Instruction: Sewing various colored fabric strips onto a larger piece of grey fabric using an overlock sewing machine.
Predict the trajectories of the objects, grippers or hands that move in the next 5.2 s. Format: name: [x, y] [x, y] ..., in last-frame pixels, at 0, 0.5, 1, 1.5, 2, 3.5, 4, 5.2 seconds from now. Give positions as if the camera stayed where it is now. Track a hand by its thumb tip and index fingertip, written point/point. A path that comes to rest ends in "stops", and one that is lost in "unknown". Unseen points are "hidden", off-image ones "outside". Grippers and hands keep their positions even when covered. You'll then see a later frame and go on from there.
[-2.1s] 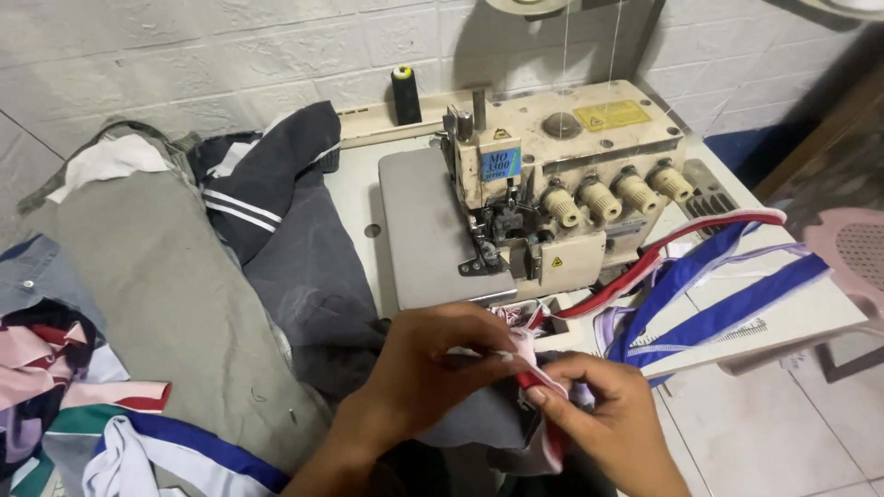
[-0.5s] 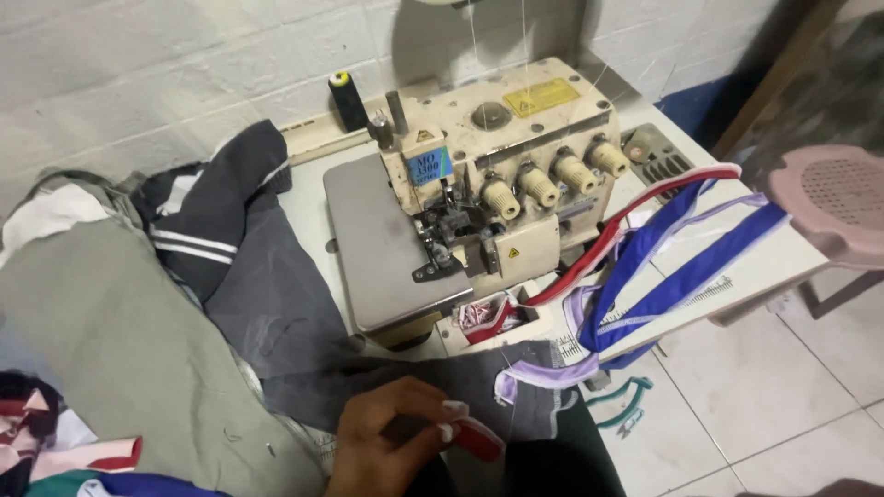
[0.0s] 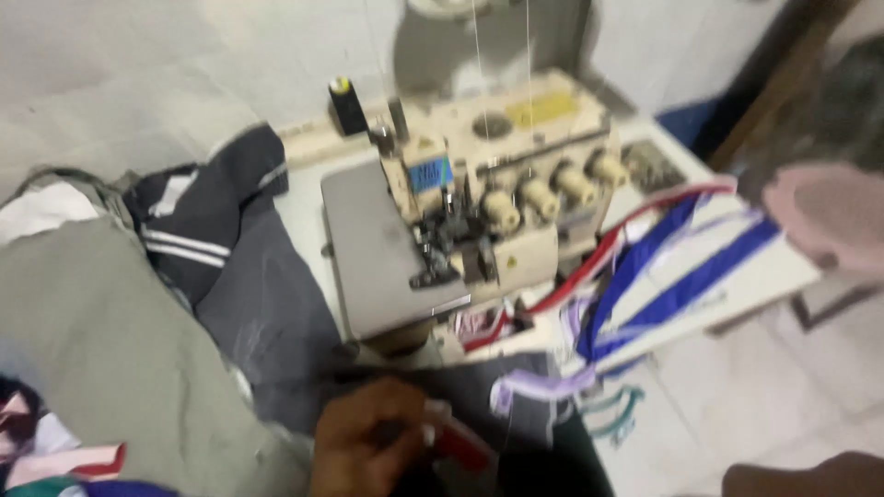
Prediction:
red fabric strip with white edge: [460, 445] [427, 418] [435, 394] [450, 377] [452, 371] [461, 368] [457, 367] [471, 385]
left hand: [432, 428]/[434, 426] [431, 383]/[424, 360] [438, 324]/[425, 299] [444, 287]/[434, 290] [426, 281]/[416, 277] [418, 282]/[410, 275] [412, 282]/[404, 274] [487, 432]/[475, 430]

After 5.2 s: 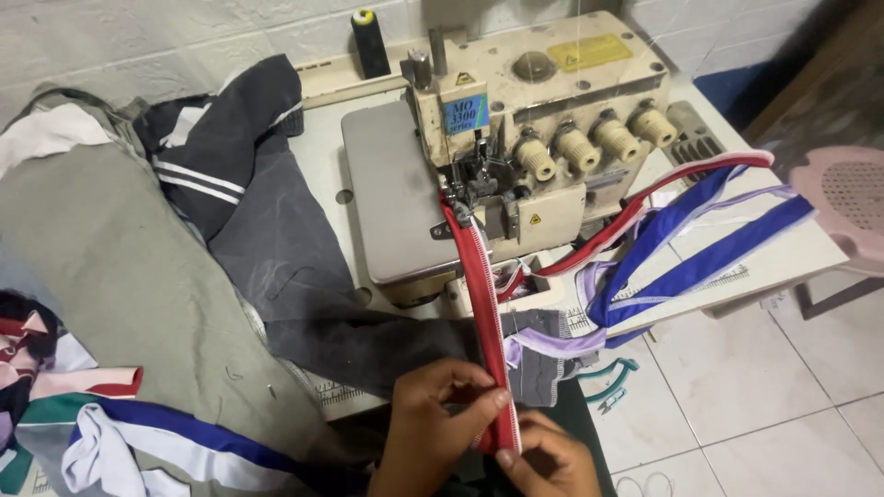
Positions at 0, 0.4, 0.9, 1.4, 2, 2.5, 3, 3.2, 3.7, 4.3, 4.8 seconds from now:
red fabric strip with white edge: [490, 345] [488, 344] [488, 347] [489, 338] [495, 339] [488, 329] [481, 292] [478, 288] [478, 286] [483, 299] [487, 285]
left hand: [505, 392]/[493, 389] [504, 392]/[493, 376] [492, 380]/[487, 408] [498, 399]/[509, 398] [517, 450]/[519, 461] [506, 425]/[514, 430] [496, 410]/[506, 401] [490, 403]/[498, 392] [496, 401]/[494, 404] [511, 412]/[512, 415] [390, 173]/[390, 152]
right hand: [498, 455]/[497, 452] [489, 482]/[497, 476] [489, 484]/[498, 489] [502, 351]/[477, 347] [495, 380]/[484, 405] [486, 342]/[473, 364] [477, 292]/[465, 301] [478, 286]/[466, 294] [481, 300]/[471, 291] [486, 354]/[479, 363] [522, 377]/[511, 403]

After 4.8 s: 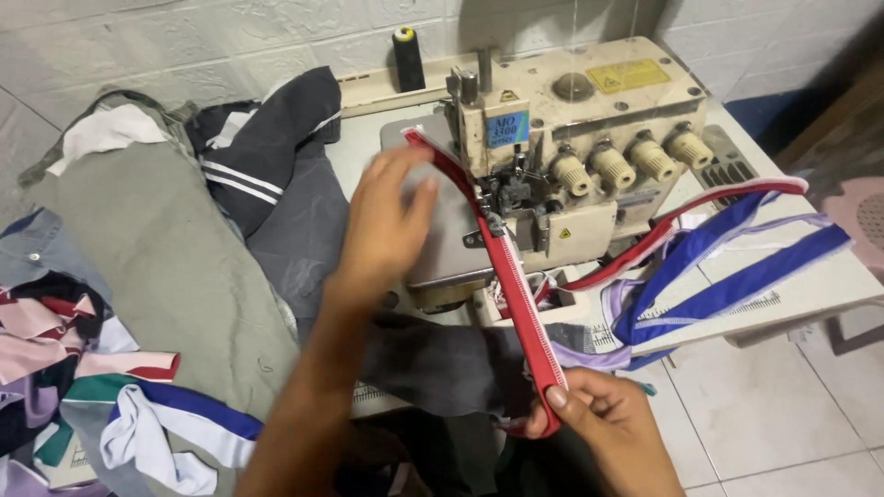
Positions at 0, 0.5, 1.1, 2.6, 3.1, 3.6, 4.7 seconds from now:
red fabric strip with white edge: [515, 297] [513, 292] [507, 276] [505, 297] [502, 297] [505, 299] [508, 283]
left hand: [429, 183]/[430, 163] [445, 129]/[429, 116] [438, 106]/[434, 106] [519, 411]/[517, 386] [506, 407]/[526, 415] [528, 432]/[530, 429] [446, 120]/[454, 119]
right hand: [547, 390]/[534, 415] [551, 413]/[531, 425] [530, 394]/[515, 404] unknown

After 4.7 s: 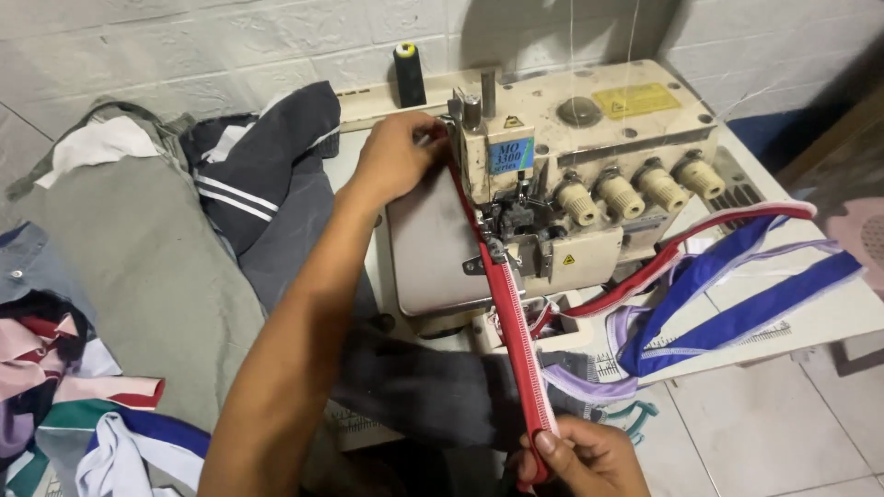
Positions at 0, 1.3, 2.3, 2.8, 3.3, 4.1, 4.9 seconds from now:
red fabric strip with white edge: [507, 311] [501, 283] [504, 331] [507, 328] [507, 325] [511, 319] [504, 307]
left hand: [444, 142]/[451, 140] [415, 73]/[417, 72] [524, 452]/[511, 421] [523, 474]/[539, 467] [516, 489]/outside [500, 464]/[520, 476] [499, 479]/[474, 416]
right hand: [538, 436]/[521, 446] [523, 368]/[506, 382] outside [555, 459]/[546, 433] [517, 456]/[502, 458] [528, 425]/[518, 456] [518, 424]/[518, 431]

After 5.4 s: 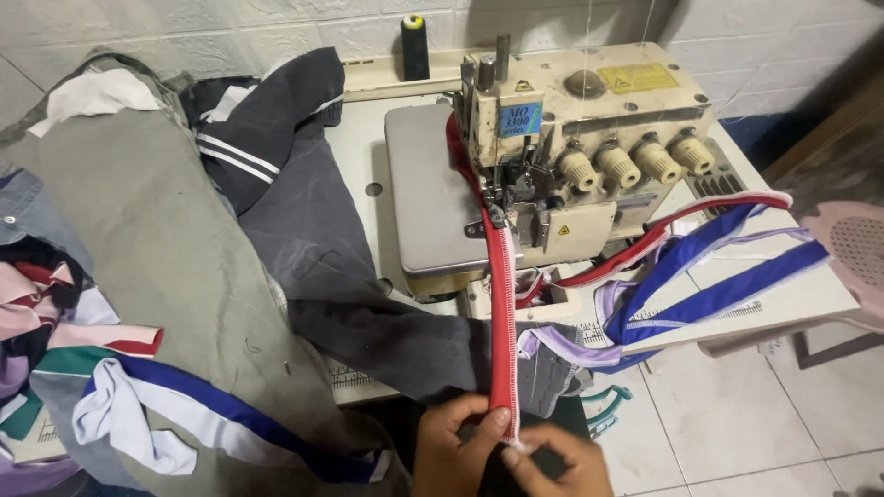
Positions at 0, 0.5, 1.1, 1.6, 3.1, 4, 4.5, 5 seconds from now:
red fabric strip with white edge: [500, 273] [497, 269] [505, 263] [501, 250] [495, 233] [480, 200] [474, 193] [475, 186]
left hand: [504, 414]/[509, 420] [507, 424]/[510, 423] [518, 449]/[526, 449] [503, 438]/[515, 443] [498, 316]/[503, 333] [471, 324]/[474, 334] [417, 128]/[435, 129] [446, 93]/[441, 106]
right hand: [508, 449]/[511, 445] [502, 401]/[495, 391] [548, 406]/[526, 424] [527, 359]/[508, 381] [510, 335]/[503, 359] [503, 287]/[498, 314] [518, 286]/[509, 313] [510, 285]/[504, 316]

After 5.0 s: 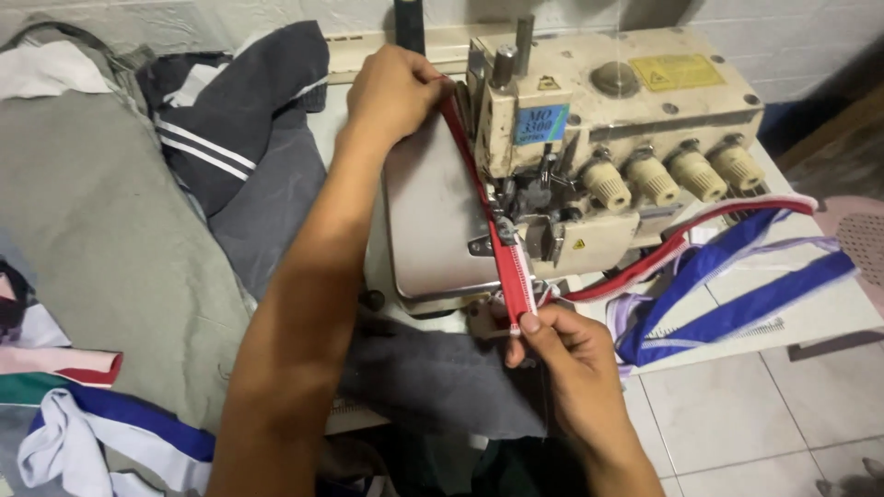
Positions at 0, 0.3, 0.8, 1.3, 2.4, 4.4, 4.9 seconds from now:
red fabric strip with white edge: [482, 193] [477, 180] [469, 169] [472, 169] [467, 156] [624, 373] [623, 378]
left hand: [450, 80]/[443, 96] [444, 77]/[441, 81] [430, 50]/[426, 40] [438, 105]/[457, 86] [453, 92]/[444, 100] unknown
right hand: [523, 314]/[514, 349] [522, 294]/[507, 317] [537, 301]/[526, 318] [496, 312]/[496, 257] [502, 343]/[514, 272] [640, 270]/[621, 264] [867, 248]/[868, 242]

